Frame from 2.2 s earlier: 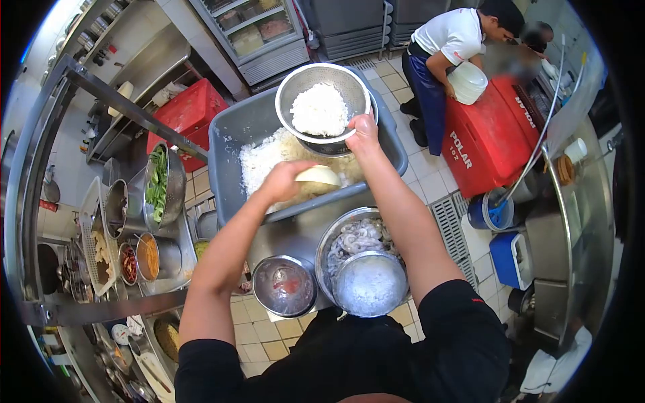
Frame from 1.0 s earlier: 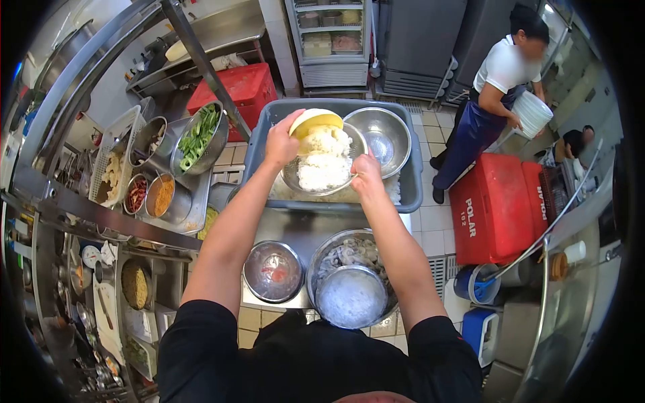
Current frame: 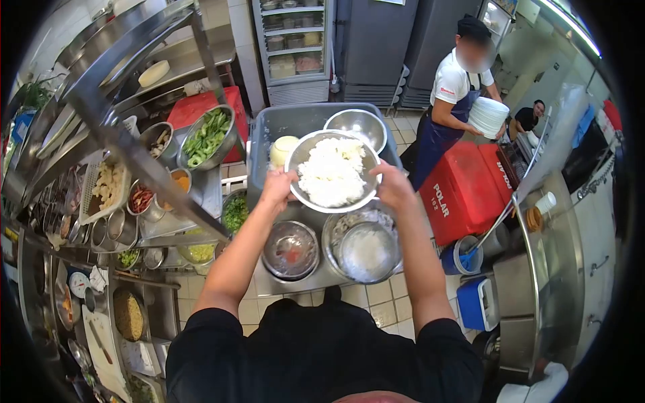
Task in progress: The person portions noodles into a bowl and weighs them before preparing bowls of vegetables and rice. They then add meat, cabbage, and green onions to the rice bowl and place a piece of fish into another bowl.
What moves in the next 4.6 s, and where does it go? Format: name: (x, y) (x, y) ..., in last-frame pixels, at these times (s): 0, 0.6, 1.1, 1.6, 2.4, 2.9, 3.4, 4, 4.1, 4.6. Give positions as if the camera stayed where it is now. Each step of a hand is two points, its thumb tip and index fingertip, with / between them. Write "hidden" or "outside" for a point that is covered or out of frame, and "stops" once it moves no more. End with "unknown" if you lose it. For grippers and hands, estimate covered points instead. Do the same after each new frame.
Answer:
large steel bowl of rice: (334, 171) (132, 292) (50, 296) (57, 279) stops
left hand: (298, 176)/(300, 173) (110, 302)/(109, 296) (56, 307)/(56, 305) (57, 293)/(59, 291) (51, 295)/(56, 295) (56, 293)/(58, 291) (58, 295)/(60, 292) (57, 294)/(59, 294) stops
right hand: (379, 173)/(375, 154) (355, 378)/(363, 343) (282, 387)/(284, 387) (240, 399)/(245, 397) outside (55, 301)/(52, 291) (57, 283)/(54, 276) (46, 278)/(46, 270) (44, 277)/(45, 269) (42, 266)/(44, 261)

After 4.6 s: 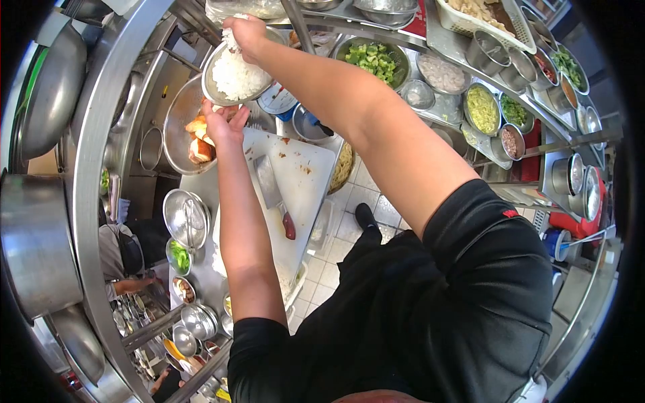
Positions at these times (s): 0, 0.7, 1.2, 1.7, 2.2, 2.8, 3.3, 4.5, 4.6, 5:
large steel bowl of rice: (245, 68) (369, 94) (517, 168) (508, 147) (423, 95) (236, 66) (232, 60) (327, 77) (387, 98) (533, 160)
handful of white rice: (231, 36) (436, 58) (604, 176) hidden hidden hidden hidden hidden hidden hidden
small handful of white rice: hidden hidden hidden hidden hidden hidden (238, 26) (395, 38) (458, 77) (593, 174)
left hand: (209, 98)/(226, 102) (335, 130)/(328, 119) (501, 179)/(500, 167) (490, 173)/(487, 164) (401, 134)/(397, 121) (226, 89)/(225, 85) (222, 87)/(223, 88) (298, 122)/(292, 116) (354, 138)/(347, 128) (518, 173)/(514, 160)
right hand: (224, 25)/(231, 20) (438, 39)/(427, 39) (609, 176)/(608, 169) (605, 136)/(603, 137) (437, 90)/(426, 56) (225, 52)/(226, 40) (224, 20)/(225, 23) (386, 19)/(382, 24) (452, 55)/(449, 59) (597, 161)/(596, 160)

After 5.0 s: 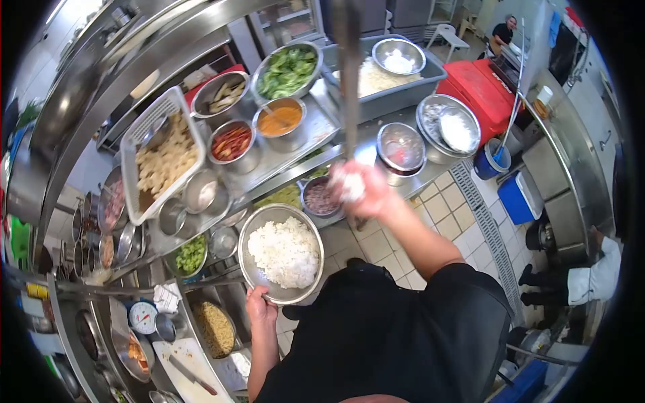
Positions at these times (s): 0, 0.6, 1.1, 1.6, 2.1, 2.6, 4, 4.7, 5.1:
large steel bowl of rice: (281, 253) (323, 255) (325, 279) (323, 272) (302, 244) (300, 245) (295, 259) (288, 260) (282, 252)
handful of diced meat: hidden hidden hidden (312, 198) (300, 246) (297, 241) (296, 256) (290, 259) hidden
handful of shredded cabbage: hidden hidden hidden hidden hidden hidden (271, 207) (276, 195) (281, 257)
left hand: (263, 290)/(258, 278) (312, 283)/(307, 278) (322, 301)/(318, 299) (320, 295)/(317, 292) (300, 269)/(298, 267) (297, 267)/(296, 266) (297, 281)/(294, 279) (291, 282)/(288, 279) (286, 274)/(283, 272)
right hand: (343, 162)/(338, 166) (381, 101)/(381, 103) (308, 203)/(309, 188) (309, 204)/(309, 198) (294, 242)/(296, 235) (300, 252)/(300, 249) (274, 206)/(270, 203) (274, 198)/(269, 192) (287, 247)/(275, 244)

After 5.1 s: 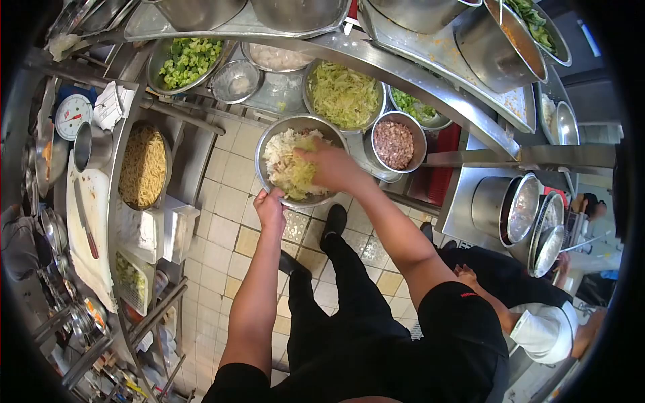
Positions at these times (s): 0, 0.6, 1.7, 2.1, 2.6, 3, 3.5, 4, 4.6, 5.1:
large steel bowl of rice: (301, 160) (300, 187) (294, 191) (256, 328) (181, 389) (132, 382) (121, 365) stops
handful of shredded cabbage: (299, 171) (302, 189) (288, 209) (253, 334) (182, 392) (137, 387) (123, 367) (121, 369) (121, 369) hidden
handful of chopped green onions: hidden (401, 103) (304, 202) (235, 387) (179, 392) (128, 382) (117, 366) (116, 366) (116, 366) hidden
left hand: (280, 192)/(279, 187) (277, 219)/(275, 211) (274, 232)/(272, 224) (246, 337)/(244, 333) (187, 393)/(183, 388) (148, 394)/(146, 390) (131, 372)/(132, 369) (133, 363)/(133, 360) (208, 343)/(209, 344) (226, 296)/(230, 292)
right hand: (319, 167)/(307, 149) (407, 89)/(409, 86) (314, 194)/(302, 175) (257, 374)/(250, 367) outside (111, 396)/(110, 394) (239, 345)/(240, 341) (307, 375)/(311, 371) (365, 338)/(368, 329) (387, 317)/(383, 314)

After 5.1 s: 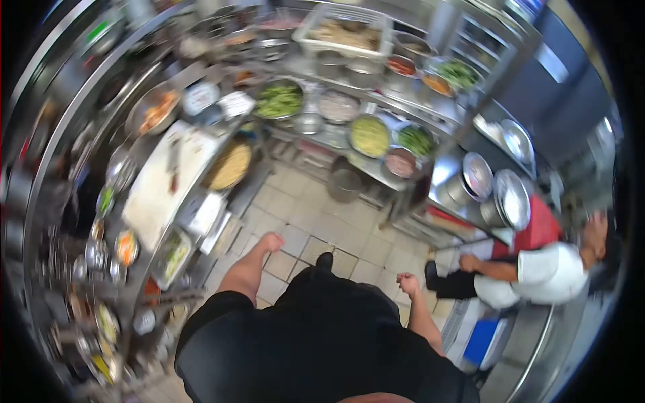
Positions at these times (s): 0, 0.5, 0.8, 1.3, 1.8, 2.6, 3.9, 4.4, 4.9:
small steel bowl: (307, 123) (307, 123) (307, 123) (307, 128) (322, 153) (333, 136) (329, 131) (305, 130) (265, 115)
handful of white fish slices: hidden hidden hidden hidden hidden hidden (331, 115) (305, 128) (263, 115)
left hand: (278, 246)/(281, 246) (322, 176)/(324, 175) (318, 170)/(316, 170) (307, 135)/(306, 135) (326, 124)/(327, 123) (330, 119)/(328, 115) (333, 108)/(335, 103) (305, 110)/(310, 112) (256, 42)/(260, 45)
right hand: (401, 279)/(397, 278) (426, 284)/(423, 282) (423, 252)/(426, 253) (324, 151)/(324, 151) (332, 157)/(336, 160) (338, 143)/(344, 142) (333, 139)/(341, 136) (318, 138)/(322, 127) (279, 119)/(280, 110)

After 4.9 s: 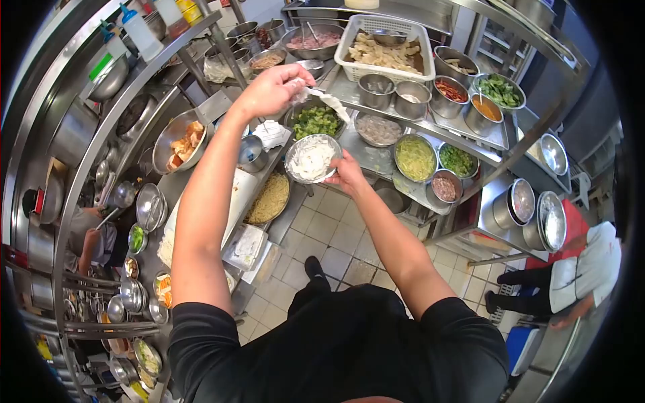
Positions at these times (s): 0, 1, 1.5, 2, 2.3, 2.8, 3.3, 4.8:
small steel bowl: (313, 158) (218, 114) (210, 103) (211, 102) (211, 102) (217, 104) (240, 128) (161, 351)
handful of white fish slices: (312, 159) (217, 116) (211, 104) (211, 104) (211, 104) (217, 107) (240, 133) (163, 353)
piece of white fish: (333, 105) (215, 94) (187, 79) (196, 78) (197, 78) (212, 88) (245, 125) hidden
left hand: (305, 83)/(311, 87) (211, 99)/(212, 93) (182, 77)/(187, 75) (193, 75)/(195, 76) (195, 75)/(196, 75) (209, 89)/(213, 82) (229, 118)/(235, 116) (144, 345)/(144, 345)
right hand: (332, 163)/(330, 151) (236, 108)/(233, 100) (223, 99)/(220, 95) (223, 97)/(224, 96) (223, 94)/(229, 92) (229, 101)/(230, 98) (260, 127)/(262, 122) (169, 348)/(167, 343)

